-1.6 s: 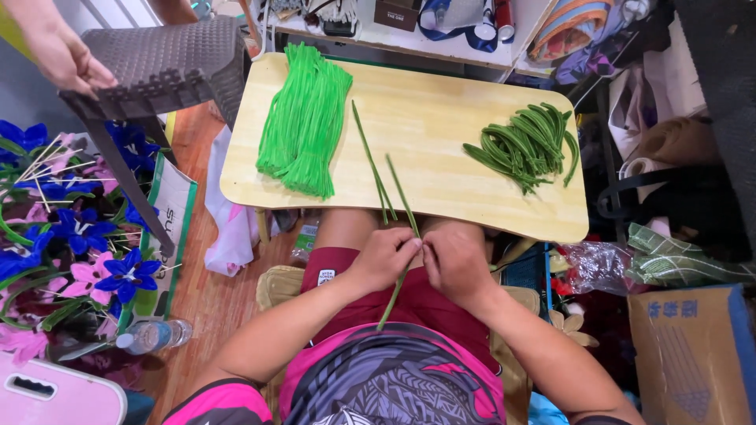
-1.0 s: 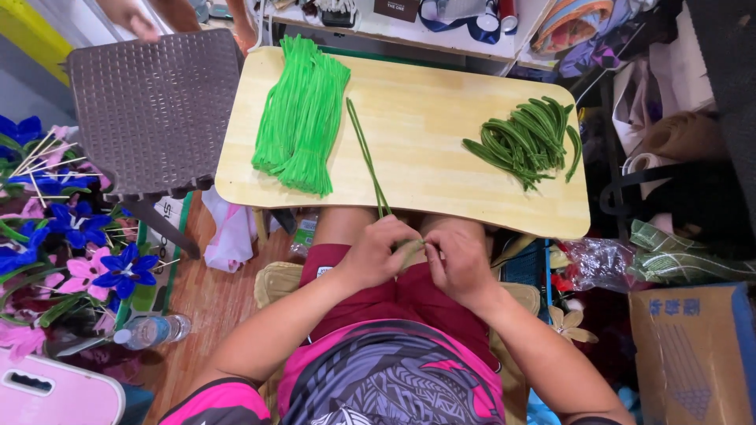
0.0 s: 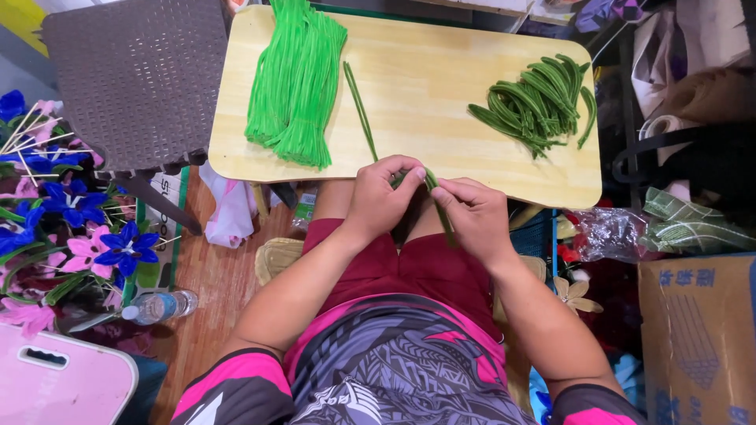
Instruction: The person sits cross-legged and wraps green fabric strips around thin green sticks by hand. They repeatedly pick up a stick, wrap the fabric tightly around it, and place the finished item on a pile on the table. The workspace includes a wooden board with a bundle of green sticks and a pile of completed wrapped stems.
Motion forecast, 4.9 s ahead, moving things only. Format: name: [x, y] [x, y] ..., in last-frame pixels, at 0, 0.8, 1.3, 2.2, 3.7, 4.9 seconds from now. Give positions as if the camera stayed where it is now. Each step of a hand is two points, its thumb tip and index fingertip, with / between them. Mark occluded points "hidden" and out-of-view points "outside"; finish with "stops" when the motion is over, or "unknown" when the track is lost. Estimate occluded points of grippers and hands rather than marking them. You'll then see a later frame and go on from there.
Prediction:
dark green folded pipe-cleaner leaf: [435, 192] [437, 201] [434, 198] [441, 212] [438, 155] [423, 165]
left hand: [422, 169]/[424, 171] [428, 175]/[428, 173] [416, 167]/[420, 171] [420, 178]/[421, 175] [408, 165]/[392, 130] [408, 173]/[414, 142]
right hand: [434, 188]/[431, 182] [433, 183]/[430, 180] [436, 192]/[433, 185] [432, 199]/[424, 197] [457, 185]/[448, 200] [460, 188]/[464, 182]

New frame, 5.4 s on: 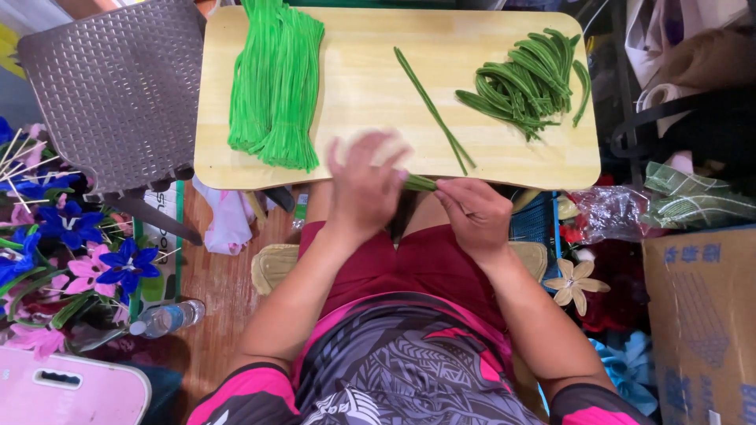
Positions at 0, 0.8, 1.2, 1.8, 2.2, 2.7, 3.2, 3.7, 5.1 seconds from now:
dark green folded pipe-cleaner leaf: [416, 182] [423, 203] [421, 201] [424, 204] [427, 192] [427, 198] [415, 169] [410, 173] [386, 201]
left hand: [404, 169]/[409, 151] [423, 198]/[421, 208] [423, 197]/[421, 205] [421, 204]/[425, 213] [420, 191]/[424, 198] [423, 200]/[421, 205] [413, 168]/[409, 171] [415, 170]/[421, 175] [419, 206]/[407, 209]
right hand: [435, 189]/[436, 183] [424, 203]/[424, 200] [424, 203]/[423, 201] [430, 202]/[431, 203] [436, 194]/[435, 189] [436, 196]/[434, 195] [421, 182]/[422, 184] [428, 176]/[427, 181] [422, 206]/[420, 219]

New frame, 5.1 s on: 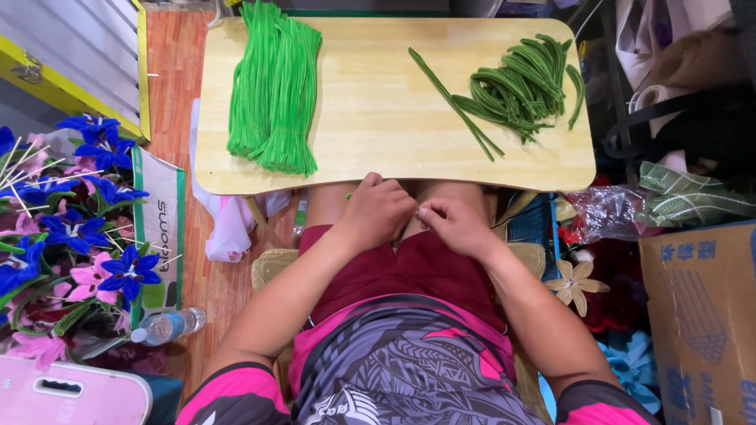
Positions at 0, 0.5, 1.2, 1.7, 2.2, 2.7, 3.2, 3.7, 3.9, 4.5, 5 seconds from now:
dark green folded pipe-cleaner leaf: [384, 203] [409, 211] [513, 47] [512, 78] hidden hidden hidden hidden hidden hidden hidden
dark green pipe cleaner: [455, 105] [455, 105] [455, 105] [455, 105] [430, 89] [370, 179] [422, 212] [424, 204] [397, 177] [392, 186] [384, 200]
dark green pipe cleaner: [457, 103] [457, 103] [457, 103] [457, 103] [433, 94] [445, 97] stops
left hand: [416, 207]/[404, 210] [416, 214]/[412, 216] [430, 203]/[435, 176] [414, 208]/[416, 189] [414, 192]/[416, 176] [338, 130]/[354, 127] [433, 184]/[454, 172] [424, 172]/[441, 178] [365, 136]/[379, 136] [366, 141]/[382, 147] [417, 221]/[421, 206]
right hand: [419, 208]/[417, 220] [420, 207]/[422, 216] [533, 79]/[521, 82] [469, 137]/[479, 125] [458, 127]/[461, 124] [413, 238]/[404, 235] [438, 204]/[425, 211] [427, 210]/[422, 218] [429, 215]/[418, 211] [415, 216]/[405, 211] [423, 217]/[422, 202]

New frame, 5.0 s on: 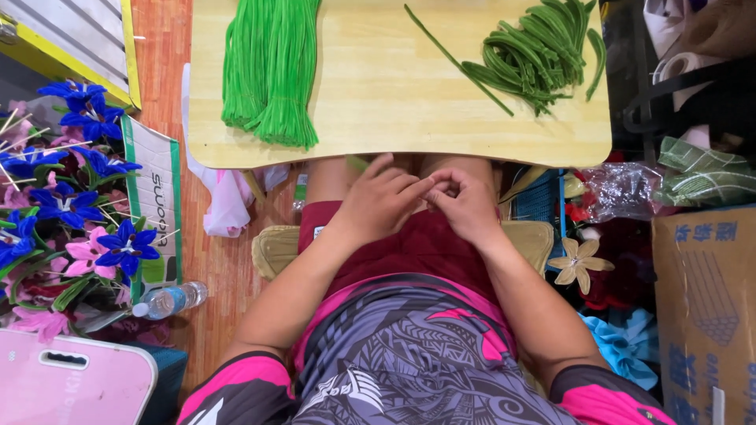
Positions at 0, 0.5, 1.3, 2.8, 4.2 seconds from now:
dark green pipe cleaner: [390, 177] [400, 167] [410, 189] [432, 192] hidden
dark green pipe cleaner: [456, 64] [453, 66] [495, 193] [470, 204] [427, 206]
left hand: [424, 199]/[428, 183] [393, 170]/[402, 163] [412, 171]/[407, 164] [447, 185]/[445, 162] [364, 128]/[381, 139]
right hand: [429, 194]/[428, 178] [489, 115]/[492, 114] [521, 233]/[516, 214] [454, 185]/[490, 154] [541, 200]/[525, 188]

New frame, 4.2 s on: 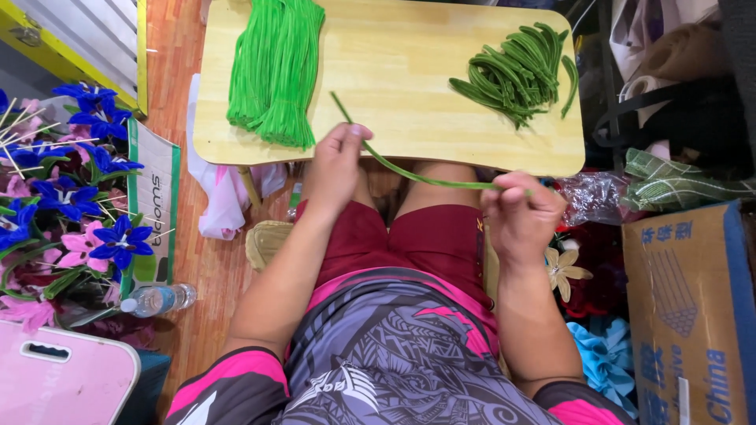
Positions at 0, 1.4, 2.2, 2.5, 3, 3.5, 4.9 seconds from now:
dark green pipe cleaner: hidden hidden hidden hidden [377, 237] [388, 271] [375, 246]
dark green pipe cleaner: [408, 175] [476, 156] [460, 145] [491, 155] [471, 202] [430, 244] [426, 212]
left hand: [357, 123]/[372, 135] [441, 182]/[455, 169] [413, 169]/[416, 162] [417, 189]/[415, 199] [417, 213]/[424, 218] [406, 261]/[419, 247] [413, 208]/[419, 208]
right hand: [513, 189]/[500, 180] [539, 118]/[522, 99] [534, 107]/[514, 106] [413, 191]/[406, 175] [441, 212]/[441, 212] [433, 243]/[427, 247] [432, 214]/[436, 233]

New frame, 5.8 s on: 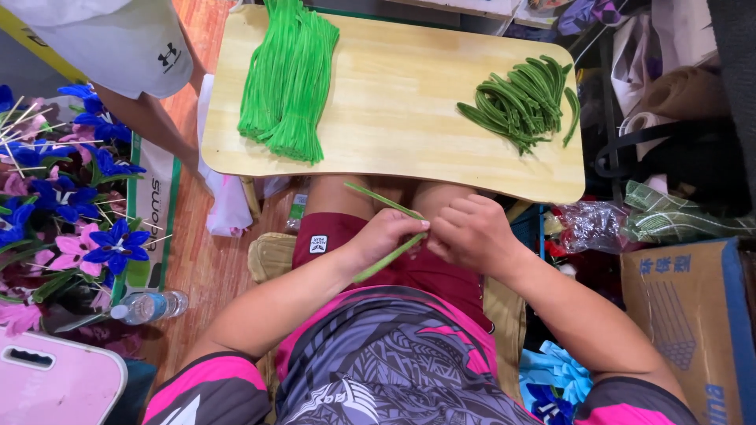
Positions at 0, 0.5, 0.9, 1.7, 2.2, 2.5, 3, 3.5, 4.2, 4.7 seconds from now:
dark green pipe cleaner: [391, 256] [392, 256] [398, 267] [448, 239] [438, 222] [440, 217] [434, 215] [425, 214] [428, 228] [422, 203]
dark green pipe cleaner: [396, 207] [429, 232] [419, 184] [433, 214] [431, 207] [418, 214] [422, 202] [421, 207] [424, 223] [419, 198]
left hand: [427, 226]/[423, 236] [409, 230]/[419, 228] [422, 216]/[425, 217] [430, 220]/[414, 227] [416, 170]/[417, 195] [418, 180]/[421, 174] [414, 178]/[418, 184] [406, 170]/[411, 175] [406, 179]/[408, 182] [389, 164]/[391, 164]
right hand: [426, 232]/[446, 234] [432, 231]/[438, 241] [434, 226]/[452, 234] [438, 198]/[428, 193] [428, 193]/[424, 190] [431, 186]/[425, 183] [425, 198]/[420, 192] [417, 191]/[409, 186] [421, 205]/[413, 204] [425, 202]/[418, 201]

